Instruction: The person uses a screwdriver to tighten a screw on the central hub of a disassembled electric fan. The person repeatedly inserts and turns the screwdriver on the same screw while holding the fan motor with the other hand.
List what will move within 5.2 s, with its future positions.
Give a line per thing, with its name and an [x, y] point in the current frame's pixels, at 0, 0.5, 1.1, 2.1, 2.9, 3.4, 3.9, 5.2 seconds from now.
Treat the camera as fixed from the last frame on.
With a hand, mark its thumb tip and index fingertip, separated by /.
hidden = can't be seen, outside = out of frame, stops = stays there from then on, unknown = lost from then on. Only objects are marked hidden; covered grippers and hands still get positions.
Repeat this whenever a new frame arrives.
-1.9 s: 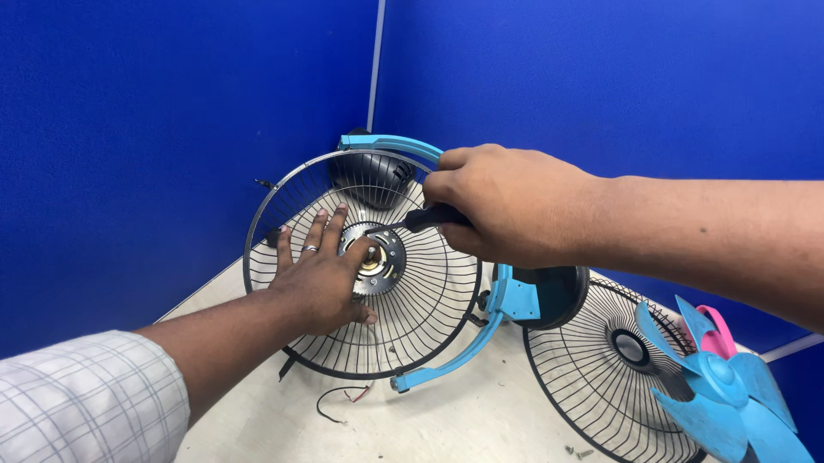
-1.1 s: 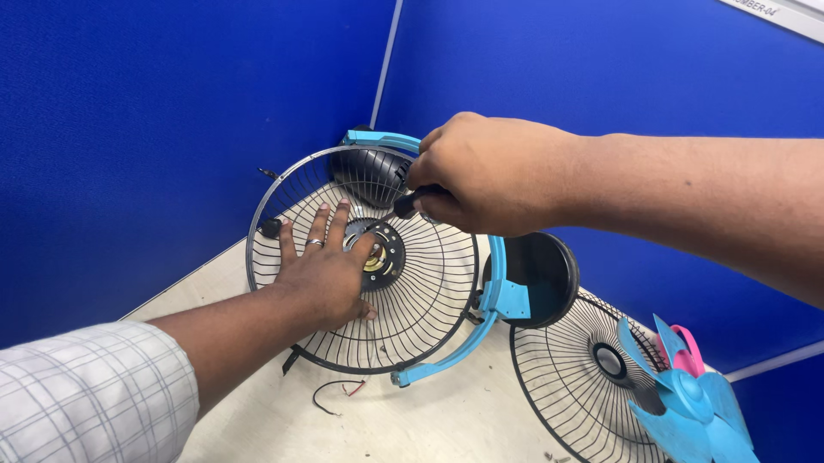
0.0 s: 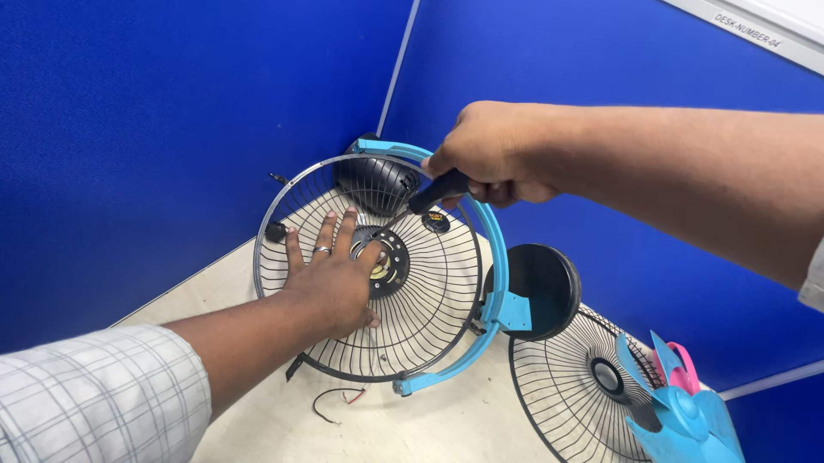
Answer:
black-handled screwdriver: [430, 195] [428, 207] [420, 196] [415, 175] [406, 191] [409, 160] [405, 168] [428, 217]
fan body with wire grille, motor hub and blue bracket: [377, 262] [376, 263] [374, 264] [381, 262] [402, 272] [402, 272] [402, 272] [392, 277]
left hand: [376, 322]/[378, 249] [374, 321]/[381, 249] [377, 322]/[380, 243] [380, 317]/[381, 244] [393, 228]/[402, 185] [412, 187]/[421, 174] [404, 229]/[406, 175] [381, 285]/[379, 272]
right hand: [421, 167]/[438, 192] [442, 189]/[456, 199] [441, 173]/[474, 177] [439, 170]/[433, 131] [363, 134]/[447, 182] [417, 155]/[397, 108] [402, 183]/[427, 151] [449, 225]/[442, 202]

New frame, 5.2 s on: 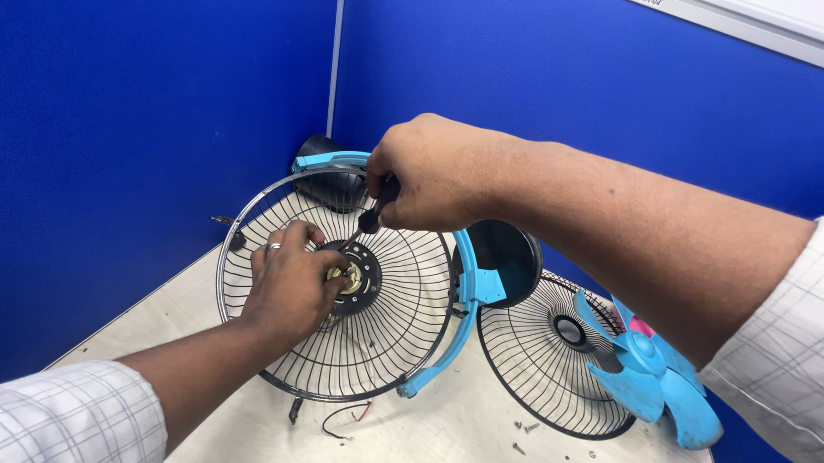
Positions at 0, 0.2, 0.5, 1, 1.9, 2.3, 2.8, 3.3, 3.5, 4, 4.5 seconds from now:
black-handled screwdriver: [373, 215] [373, 222] [388, 217] [403, 224] [395, 236] [391, 223] [395, 227] [377, 221] [377, 222] [386, 222] [386, 221]
right hand: [394, 220]/[387, 198] [387, 212]/[400, 204] [396, 214]/[392, 201] [397, 201]/[411, 210] [412, 227]/[422, 220] [419, 227]/[419, 209] [423, 228]/[414, 216] [395, 222]/[400, 212] [396, 213]/[405, 206] [400, 218]/[399, 206] [394, 220]/[395, 205]

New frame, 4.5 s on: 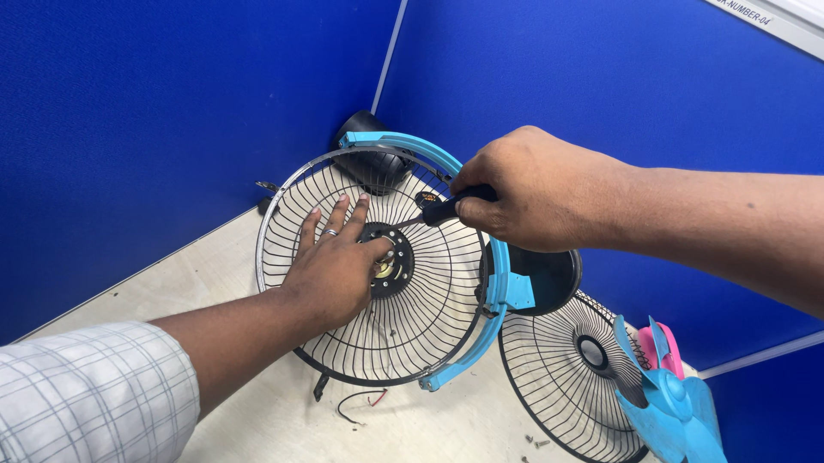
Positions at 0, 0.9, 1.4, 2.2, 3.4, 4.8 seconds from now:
black-handled screwdriver: [442, 211] [454, 220] [425, 204] [438, 199] [419, 210] [439, 206]
right hand: [452, 212]/[451, 194] [484, 220]/[478, 209] [450, 209]/[445, 199] [447, 195]/[465, 210] [440, 215]/[414, 197] [445, 181]/[449, 193]

